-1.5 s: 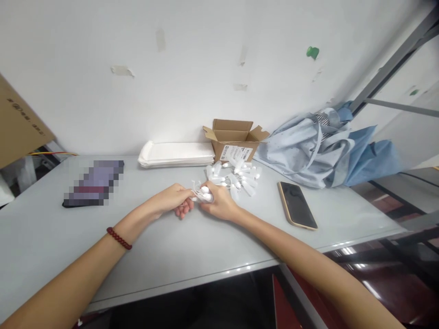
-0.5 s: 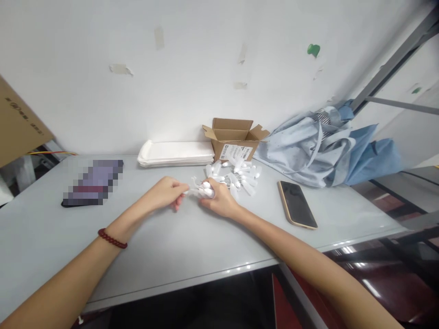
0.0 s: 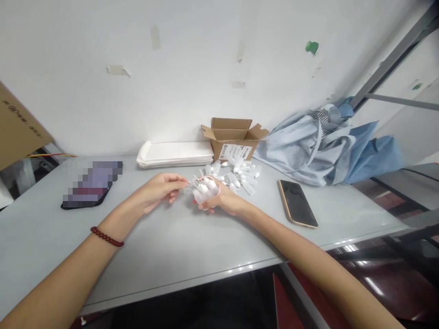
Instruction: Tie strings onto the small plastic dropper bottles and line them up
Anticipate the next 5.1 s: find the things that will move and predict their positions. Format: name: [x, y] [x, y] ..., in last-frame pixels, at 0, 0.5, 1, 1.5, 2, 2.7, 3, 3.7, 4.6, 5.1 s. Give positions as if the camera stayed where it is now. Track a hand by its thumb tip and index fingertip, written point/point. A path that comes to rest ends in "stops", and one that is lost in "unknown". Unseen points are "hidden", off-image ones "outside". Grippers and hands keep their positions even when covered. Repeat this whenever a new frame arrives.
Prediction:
bunch of small plastic dropper bottles: [205, 190] [202, 198] [203, 195] [205, 195] [204, 197] [204, 198] [204, 199] [207, 189] stops
handful of small white caps: hidden hidden hidden hidden hidden hidden hidden [182, 184] [180, 187] [184, 193]
left hand: [190, 184]/[189, 186] [194, 194]/[190, 204] [195, 190]/[184, 199] [198, 192]/[197, 198] [195, 191]/[191, 200] [199, 196]/[192, 202] [200, 197]/[198, 199] [187, 181]/[181, 190] [202, 189]/[199, 186] [204, 195]/[200, 195]
right hand: [200, 210]/[198, 183] [201, 219]/[192, 192] [200, 214]/[199, 185] [202, 214]/[200, 187] [201, 216]/[199, 189] [202, 218]/[199, 189] [203, 219]/[200, 189] [206, 205]/[204, 183] [203, 203]/[205, 180] [206, 202]/[208, 193]

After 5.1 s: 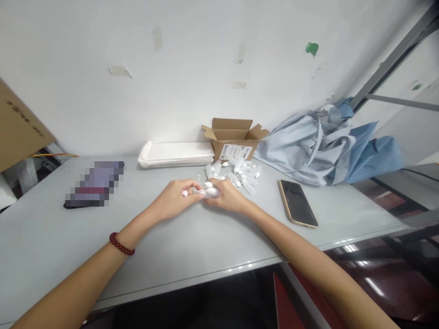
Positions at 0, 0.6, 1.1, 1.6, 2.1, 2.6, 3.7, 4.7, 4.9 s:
bunch of small plastic dropper bottles: [209, 190] [209, 190] [208, 190] [208, 192] [208, 190] [204, 193] [204, 196] stops
handful of small white caps: [185, 193] [184, 192] [188, 194] [188, 192] [188, 182] [179, 186] hidden hidden hidden
left hand: [204, 194]/[201, 194] [205, 191]/[199, 199] [205, 193]/[202, 200] [205, 192]/[200, 201] [191, 176]/[193, 188] [201, 186]/[199, 187] [201, 190]/[192, 200] [201, 190]/[194, 196] [201, 187]/[190, 197]

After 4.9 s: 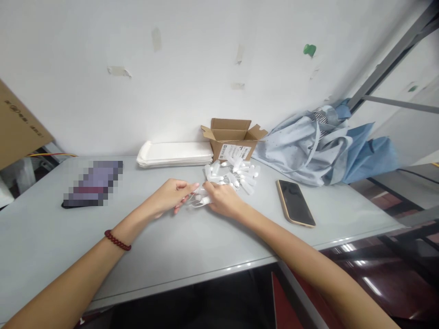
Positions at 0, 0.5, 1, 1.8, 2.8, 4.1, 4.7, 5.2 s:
bunch of small plastic dropper bottles: [201, 197] [201, 196] [205, 193] [206, 190] [205, 189] stops
handful of small white caps: hidden [179, 187] [187, 196] hidden hidden [164, 171] [159, 174] [154, 171]
left hand: [200, 187]/[189, 197] [190, 178]/[184, 189] [205, 199]/[205, 195] [205, 193]/[199, 205] [206, 193]/[196, 206] [169, 174]/[168, 174] [167, 175]/[166, 172] [155, 177]/[141, 176]

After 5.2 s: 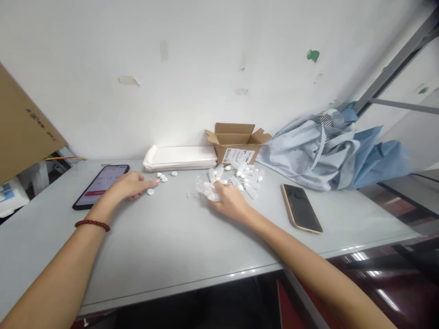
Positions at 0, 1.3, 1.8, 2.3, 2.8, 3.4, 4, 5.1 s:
bunch of small plastic dropper bottles: [209, 190] [209, 190] [209, 191] [210, 190] [213, 188] [219, 183] [218, 190] [231, 173]
clump of small translucent strings: [191, 194] [191, 194] [191, 194] [191, 194] [197, 192] [206, 190] [203, 199] [193, 192]
left hand: [161, 180]/[147, 179] [173, 174]/[161, 172] [166, 177]/[156, 173] [156, 177]/[155, 173] [203, 200]/[208, 171] [205, 194]/[186, 206] [208, 196]/[212, 200] [192, 198]/[190, 184]
right hand: [213, 199]/[215, 192] [212, 199]/[215, 192] [211, 199]/[215, 192] [213, 200]/[215, 193] [214, 197]/[214, 191] [222, 185]/[215, 178] [221, 192]/[214, 185] [237, 178]/[232, 170]

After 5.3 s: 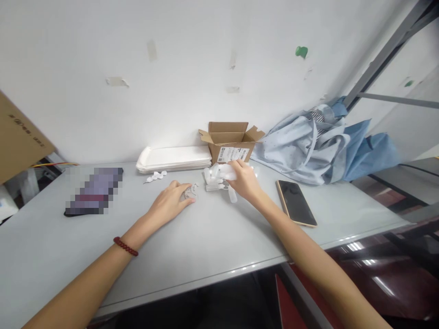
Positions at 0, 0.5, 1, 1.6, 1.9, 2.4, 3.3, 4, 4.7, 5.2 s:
bunch of small plastic dropper bottles: [225, 172] [225, 172] [230, 168] [230, 168] [234, 165] [235, 165] [239, 160] [231, 165] hidden hidden
clump of small translucent strings: [190, 191] [188, 175] [186, 174] stops
bunch of white-capped dropper bottles: [213, 182] [213, 182] [213, 182] [213, 182] [213, 182] [213, 182] [213, 182] [213, 182] [217, 176] [214, 163]
left hand: [193, 198]/[192, 186] [186, 174]/[188, 176] [184, 176]/[184, 171] [179, 183]/[183, 183] [187, 184]/[193, 182] [183, 183]/[187, 182] [183, 183]/[187, 182] [183, 184]/[187, 183] [215, 193]/[218, 191] [202, 171]/[202, 174]
right hand: [231, 176]/[226, 169] [232, 176]/[225, 168] [234, 173]/[230, 166] [234, 174]/[230, 168] [235, 171]/[234, 166] [235, 171]/[235, 166] [239, 166]/[241, 163] [221, 173]/[230, 159] [226, 169]/[228, 166] [230, 171]/[231, 175]

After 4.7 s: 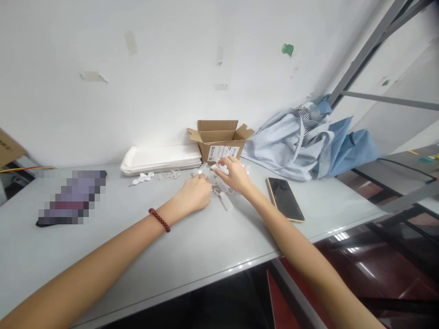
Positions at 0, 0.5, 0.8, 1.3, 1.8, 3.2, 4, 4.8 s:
bunch of white-capped dropper bottles: [203, 177] [192, 166] [201, 182] [210, 186] hidden [188, 195] [195, 189] [195, 189]
left hand: [205, 194]/[208, 192] [191, 172]/[191, 175] [195, 181]/[205, 183] [201, 184]/[207, 186] unknown
right hand: [216, 169]/[218, 166] [220, 171]/[221, 175] [221, 169]/[224, 174] [221, 168]/[219, 168] [205, 172]/[198, 172] [180, 217]/[182, 188] [189, 201]/[193, 189] [188, 202]/[194, 189]

